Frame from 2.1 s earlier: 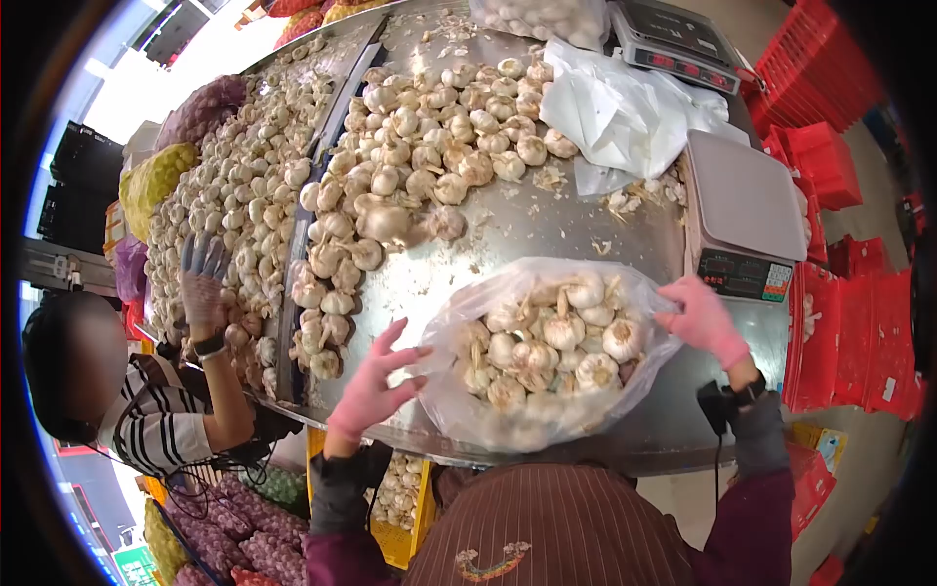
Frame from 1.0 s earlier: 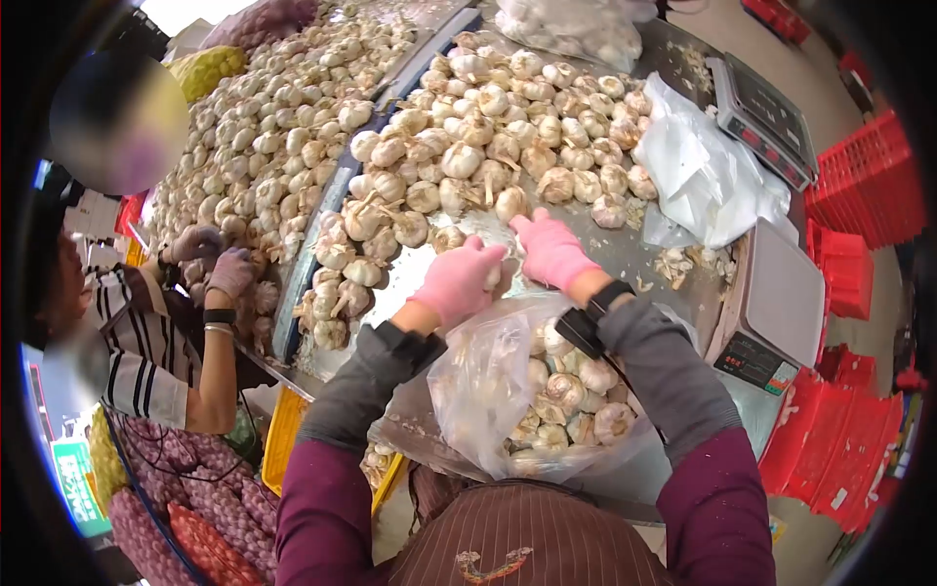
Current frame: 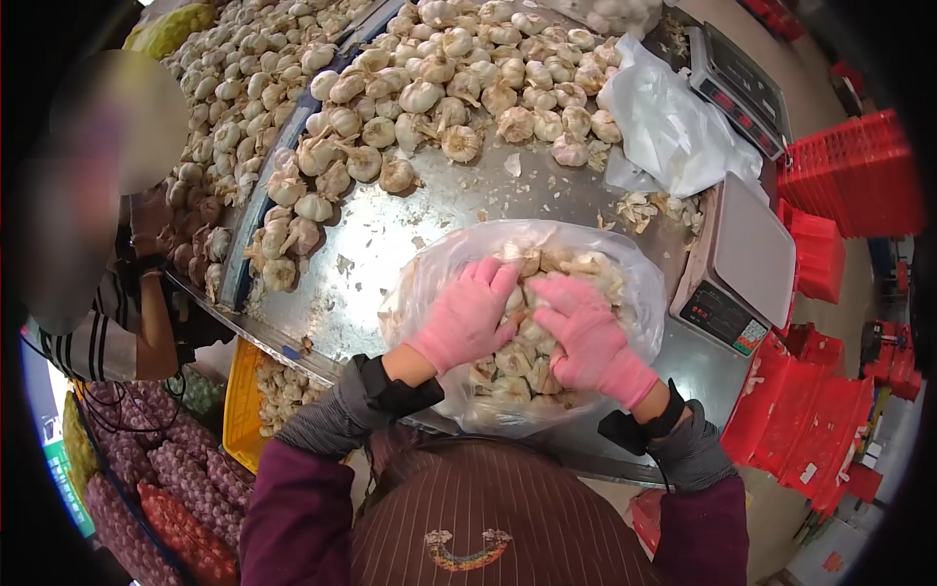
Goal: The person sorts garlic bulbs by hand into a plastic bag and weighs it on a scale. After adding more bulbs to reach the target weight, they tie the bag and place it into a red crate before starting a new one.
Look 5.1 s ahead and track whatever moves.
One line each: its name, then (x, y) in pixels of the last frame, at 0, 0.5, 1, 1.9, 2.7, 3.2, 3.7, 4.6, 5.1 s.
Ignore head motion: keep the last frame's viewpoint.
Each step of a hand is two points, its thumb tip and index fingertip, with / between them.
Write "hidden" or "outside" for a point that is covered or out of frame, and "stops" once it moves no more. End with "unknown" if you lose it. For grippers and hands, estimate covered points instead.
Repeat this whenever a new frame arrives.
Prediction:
translucent plastic bag of garlic: (527, 325) (527, 325) (527, 325) (523, 327) (542, 305) (512, 310) (512, 310) (516, 310) (668, 304)
garlic bulb: (397, 176) (397, 162) (416, 200) hidden hidden hidden hidden hidden hidden
garlic bulb: (460, 144) (447, 137) (486, 176) hidden hidden hidden hidden hidden hidden
garlic bulb: (514, 125) (514, 125) (514, 125) (514, 125) (514, 125) (499, 127) (479, 131) hidden hidden
garlic bulb: (570, 151) (570, 151) (570, 151) (570, 151) (570, 151) (558, 142) (542, 129) hidden hidden
left hand: (522, 316)/(515, 272) (409, 194)/(417, 171) (382, 138)/(414, 166) (401, 315)/(404, 309) (425, 316)/(411, 302) (518, 142)/(528, 123) (474, 107)/(492, 106) (368, 378)/(383, 339) (376, 359)/(361, 368)
right hand: (558, 343)/(540, 316) (455, 154)/(445, 138) (481, 173)/(463, 171) (623, 294)/(632, 285) (700, 294)/(696, 274) (562, 150)/(555, 130) (540, 125)/(525, 113) (663, 343)/(660, 336) unknown

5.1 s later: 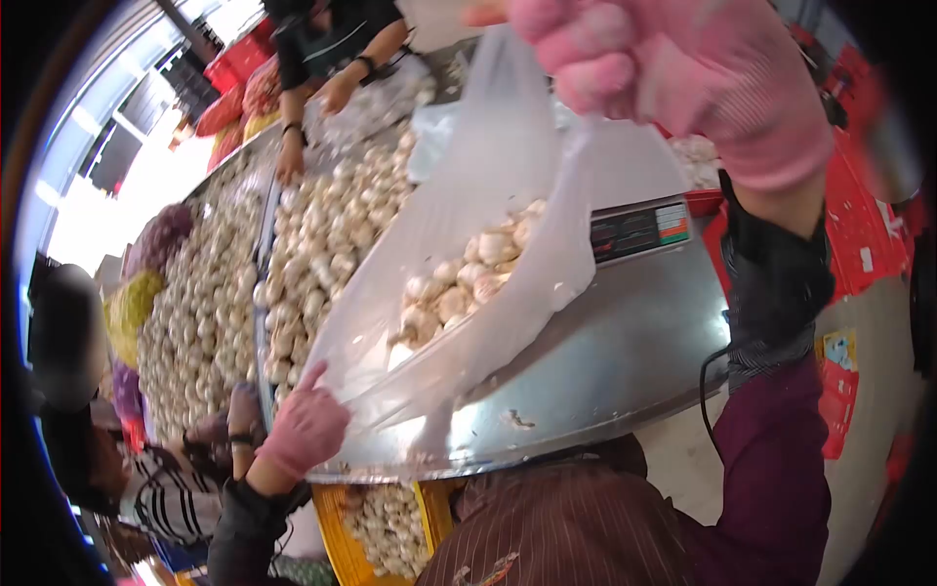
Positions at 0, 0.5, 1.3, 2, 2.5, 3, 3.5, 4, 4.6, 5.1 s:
translucent plastic bag of garlic: (461, 278) (669, 102) (631, 117) (628, 113) (637, 110) (622, 134) (624, 149) (627, 114) (627, 111) (620, 119)
garlic bulb: hidden hidden hidden (491, 112) hidden hidden hidden (365, 430) stops
garlic bulb: hidden hidden hidden hidden (560, 141) (592, 77) (510, 193) (427, 324) stops
left hand: (334, 422)/(331, 432) (505, 66)/(511, 91) (586, 132)/(587, 125) (560, 90)/(550, 78) (566, 143)/(567, 127) (631, 89)/(597, 49) (505, 234)/(466, 238) (527, 72)/(525, 78) (560, 119)/(555, 122) (483, 254)/(464, 256)
right hand: outside outside (730, 90)/(697, 40) (691, 27)/outside (700, 37)/(683, 12) (681, 53)/(664, 27) (690, 75)/(680, 52) outside (734, 59)/(729, 51) (691, 271)/(692, 256)

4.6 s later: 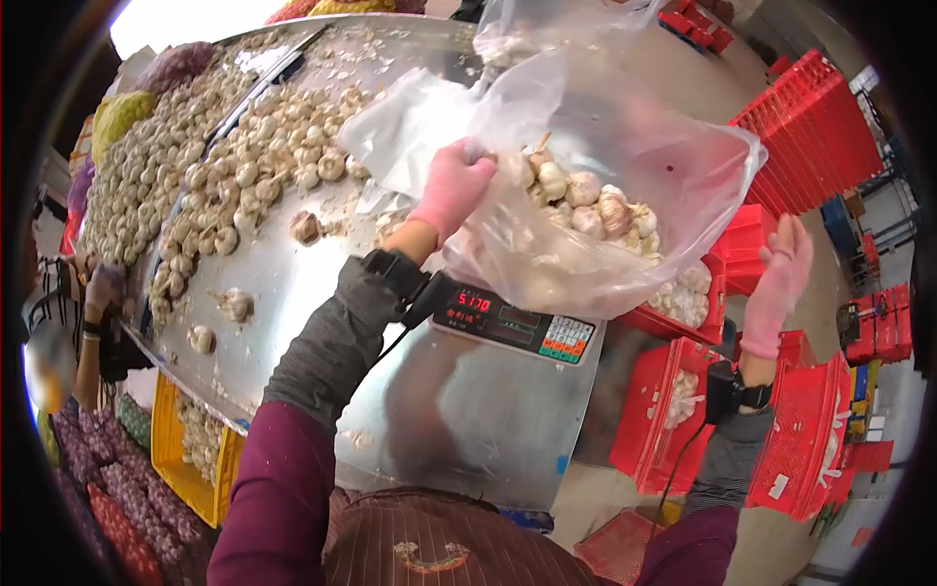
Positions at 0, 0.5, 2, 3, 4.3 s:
translucent plastic bag of garlic: (593, 198) (577, 202) (316, 359) (243, 301) (318, 314)
left hand: (489, 162)/(488, 162) (322, 261)/(312, 251) (226, 269)/(232, 256) (151, 281)/(164, 257) (327, 334)/(338, 307)
right hand: (778, 226)/(781, 212) (531, 413)/(543, 401) (432, 400)/(417, 385) (311, 337)/(283, 312) (405, 351)/(391, 344)

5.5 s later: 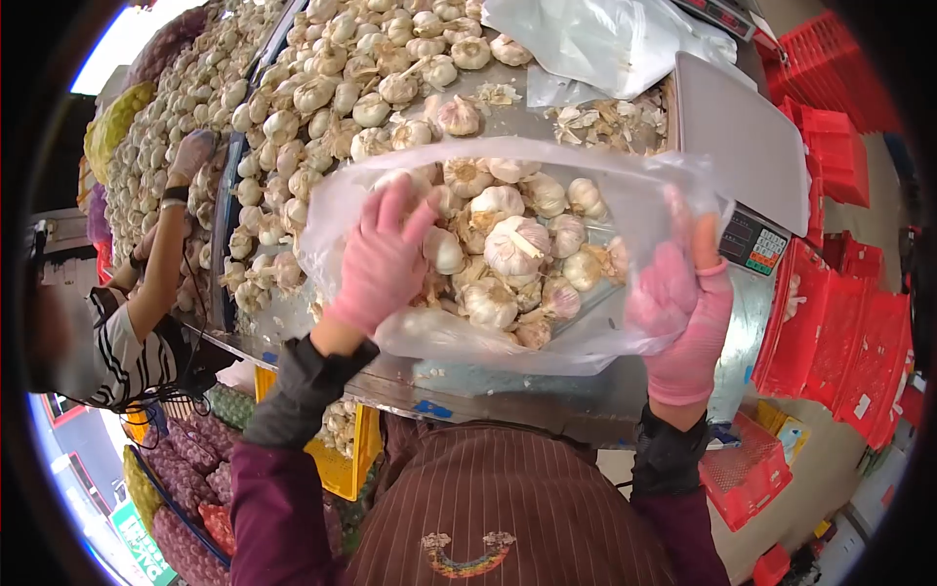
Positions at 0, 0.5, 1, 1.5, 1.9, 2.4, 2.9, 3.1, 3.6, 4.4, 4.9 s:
translucent plastic bag of garlic: (505, 252) (538, 272) (602, 258) (539, 291) (538, 274) (535, 233) (518, 202) (410, 223) (494, 227) (540, 233) (499, 277)
left hand: (418, 237)/(431, 205) (418, 226)/(373, 191) (319, 260)/(332, 213) (548, 334)/(596, 297) (464, 312)/(477, 288) (558, 276)/(581, 234) (260, 274)/(258, 221) (272, 256)/(274, 233) (444, 212)/(454, 189) (327, 168)/(350, 149) (331, 245)/(327, 164)
right hand: (715, 225)/(666, 183) (732, 282)/(689, 259) (751, 279)/(719, 232) (702, 281)/(676, 276) (721, 243)/(690, 237) (699, 222)/(659, 221) (621, 105)/(483, 54) (717, 110)/(630, 49) (693, 206)/(648, 179) (725, 224)/(671, 174) (693, 267)/(665, 257)

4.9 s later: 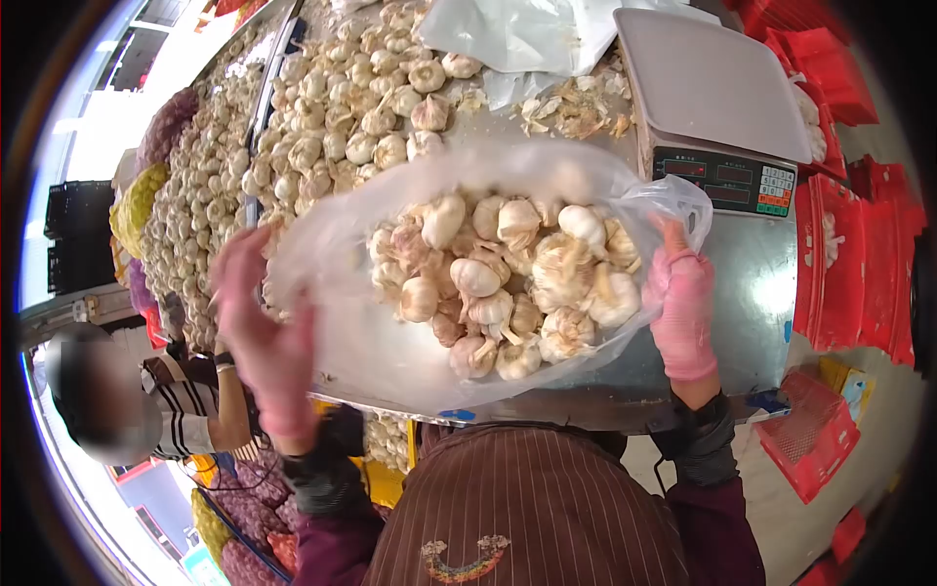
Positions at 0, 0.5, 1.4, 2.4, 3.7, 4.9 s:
translucent plastic bag of garlic: (476, 278) (480, 259) (433, 240) (449, 227) (502, 258) (477, 257)
left hand: (298, 279)/(276, 221) (404, 295)/(400, 273) (285, 268)/(283, 238) (461, 188)/(447, 160) (377, 244)/(366, 234) (260, 253)/(249, 236)
right hand: (672, 224)/(645, 221) (664, 192)/(634, 192) (706, 122)/(625, 96) (622, 168)/(573, 145) (668, 201)/(634, 197) (657, 231)/(637, 224)

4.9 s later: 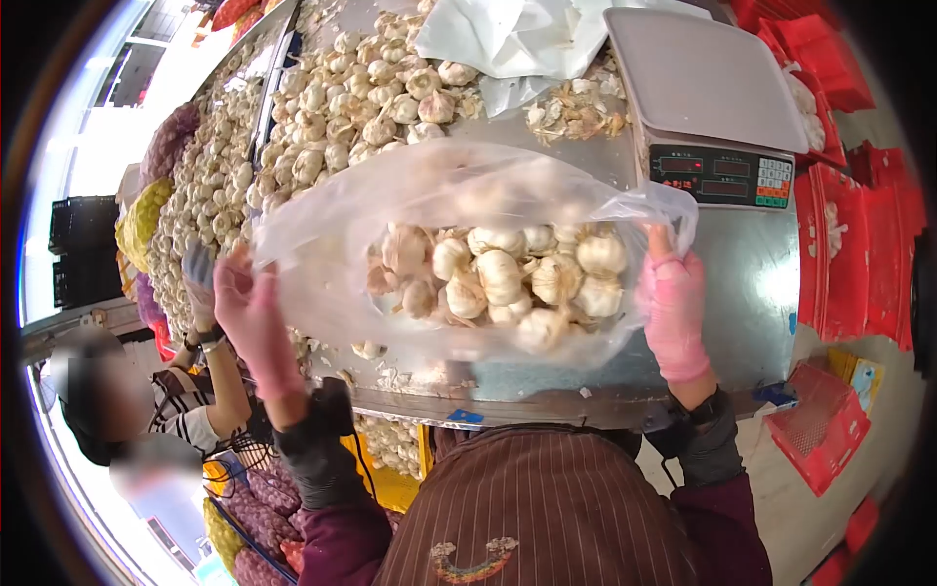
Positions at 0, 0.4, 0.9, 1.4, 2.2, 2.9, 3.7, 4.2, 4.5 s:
translucent plastic bag of garlic: (476, 261) (493, 242) (481, 220) (419, 223) (433, 236) (486, 222) (471, 234) (503, 224) (492, 222)
left hand: (266, 263)/(255, 248) (490, 319)/(499, 287) (534, 227)/(545, 193) (280, 256)/(265, 233) (398, 270)/(400, 225) (394, 214)/(389, 206) (272, 259)/(270, 240) (472, 298)/(482, 268) (491, 212)/(484, 168)
right hand: (653, 228)/(633, 222) (674, 184)/(645, 180) (638, 173)/(613, 176) (658, 110)/(587, 92) (574, 120)/(537, 114) (558, 149)/(531, 137) (665, 211)/(648, 207) (682, 192)/(655, 186) (661, 192)/(632, 189)

